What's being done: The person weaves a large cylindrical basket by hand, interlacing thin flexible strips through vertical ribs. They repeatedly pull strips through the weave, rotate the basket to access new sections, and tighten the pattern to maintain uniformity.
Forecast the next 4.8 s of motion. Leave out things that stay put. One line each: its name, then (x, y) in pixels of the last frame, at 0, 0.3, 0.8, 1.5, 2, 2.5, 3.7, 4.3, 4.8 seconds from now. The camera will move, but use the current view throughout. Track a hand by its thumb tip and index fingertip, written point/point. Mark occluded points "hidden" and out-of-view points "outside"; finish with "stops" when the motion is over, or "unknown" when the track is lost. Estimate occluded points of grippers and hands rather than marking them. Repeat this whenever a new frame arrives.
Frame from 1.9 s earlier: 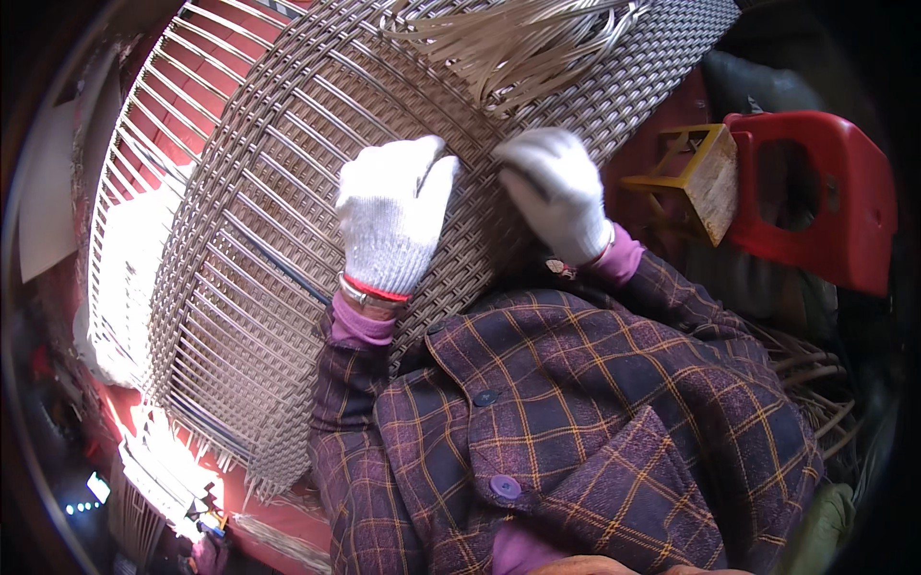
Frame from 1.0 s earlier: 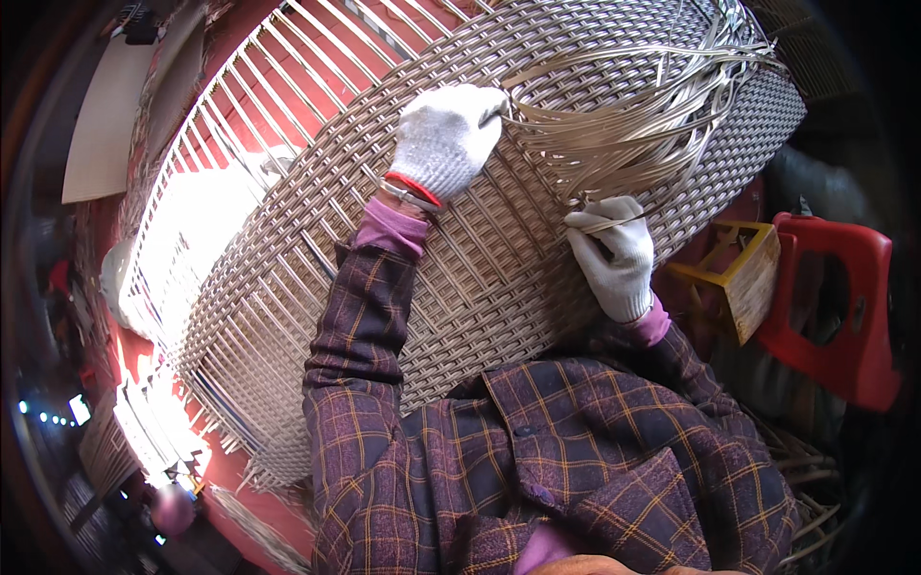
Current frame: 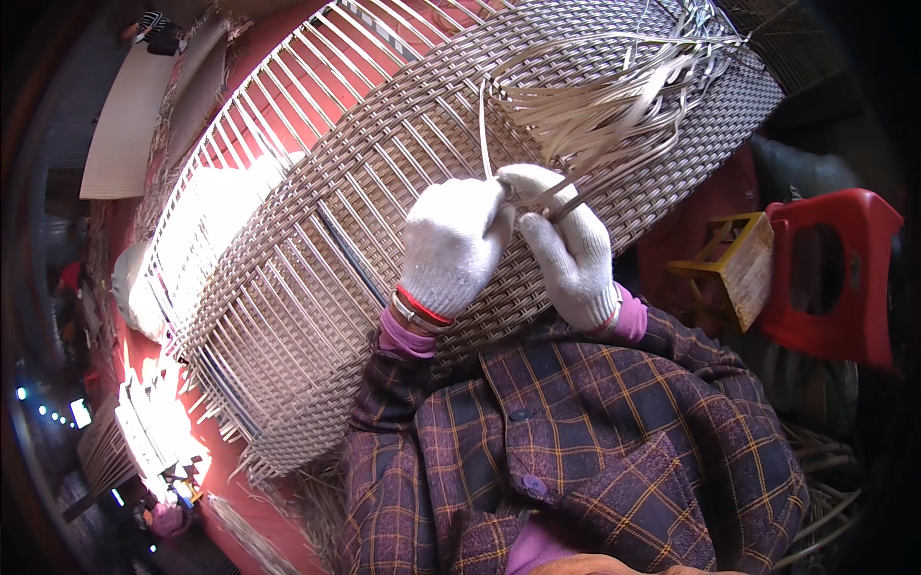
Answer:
pair of long thin wicker strips: (583, 194) (535, 157) (413, 458) (362, 290) (317, 290) (288, 291) (326, 264) (353, 291) (375, 321)
left hand: (507, 216)/(501, 193) (467, 220)/(451, 191) (305, 238)/(331, 216) (241, 310)/(261, 290) (229, 339)/(242, 321) (229, 366)/(237, 353) (248, 377)/(237, 367) (256, 386)/(244, 373) (262, 374)/(248, 365)
right hand: (523, 218)/(514, 176) (386, 218)/(360, 197) (315, 371)/(291, 366) (498, 223)/(484, 213) (390, 209)/(395, 201) (358, 235)/(349, 231) (337, 252)/(354, 246) (366, 281)/(375, 277) (387, 308)/(383, 294)

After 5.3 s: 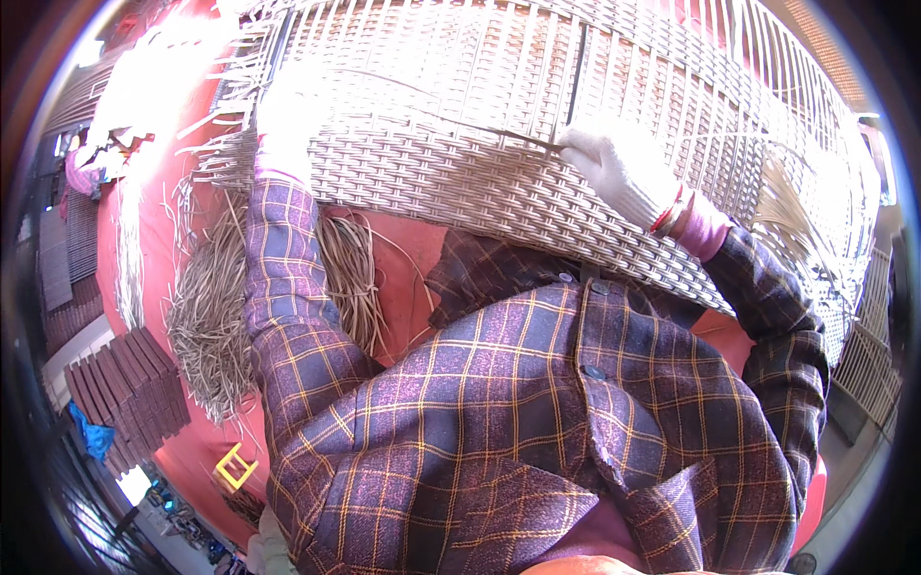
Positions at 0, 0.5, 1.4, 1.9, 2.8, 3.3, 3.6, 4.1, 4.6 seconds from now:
pair of long thin wicker strips: (497, 132) (494, 91) (686, 57) (743, 105) (665, 65) (685, 109) (715, 143) (738, 155) (742, 144)
left hand: (316, 85)/(313, 68) (435, 105)/(480, 104) (521, 0)/(554, 4) (670, 48)/(685, 66) (680, 116)/(674, 104) (654, 69)/(667, 69) (703, 98)/(697, 103) (717, 135)/(716, 138) (740, 143)/(736, 153)
right hand: (564, 150)/(557, 140) (574, 114)/(577, 131) (829, 178)/(832, 198) unknown

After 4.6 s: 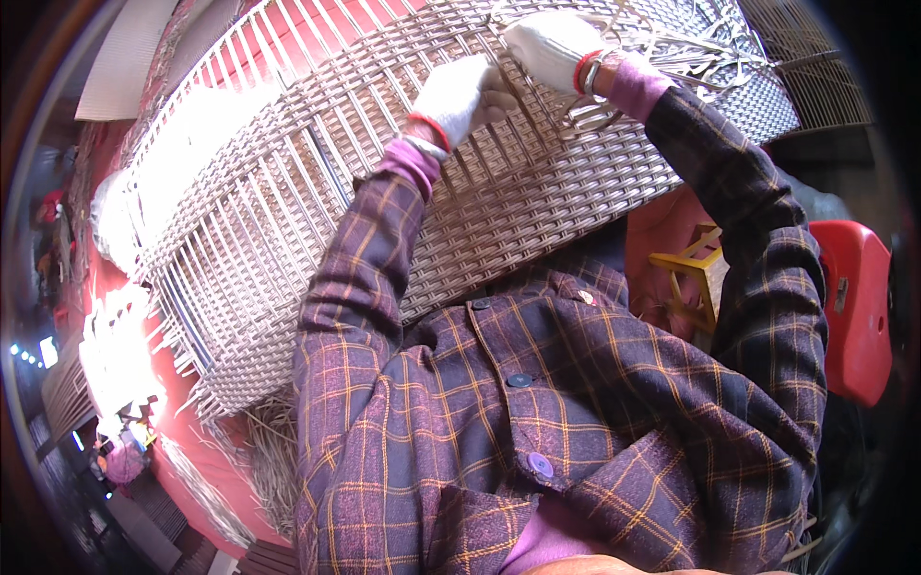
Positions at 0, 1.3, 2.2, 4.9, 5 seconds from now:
pair of long thin wicker strips: (502, 56) (469, 68) (444, 110) (378, 135) (381, 137)
left hand: (492, 62)/(506, 70) (448, 83)/(456, 70) (423, 105)/(438, 111) (366, 121)/(382, 135) (368, 123)/(382, 142)
right hand: (508, 45)/(512, 45) (484, 59)/(482, 57) (446, 97)/(445, 100) (378, 123)/(373, 121) (375, 121)/(369, 119)

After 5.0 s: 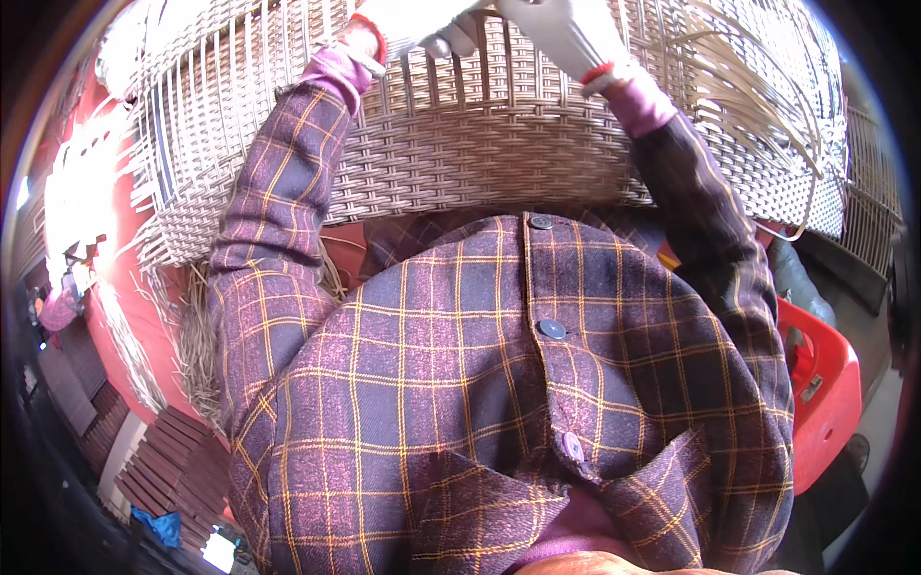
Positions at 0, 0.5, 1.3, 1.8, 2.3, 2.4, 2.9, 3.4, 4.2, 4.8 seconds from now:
pair of long thin wicker strips: (489, 11) (458, 9) (406, 9) outside outside outside outside (374, 8) (373, 34) outside
left hand: outside/(482, 18) outside outside (367, 26)/(380, 6) (339, 13)/(351, 20) (332, 17)/(342, 34) (355, 2)/(360, 32) (324, 58)/(333, 26) (357, 51)/(356, 56) (309, 35)/(338, 28)
right hand: outside outside (409, 9)/(404, 14) outside (393, 3)/outside (380, 1)/(383, 0) (379, 5)/(384, 1) (386, 7)/(384, 11) (379, 15)/(377, 11) (399, 4)/outside

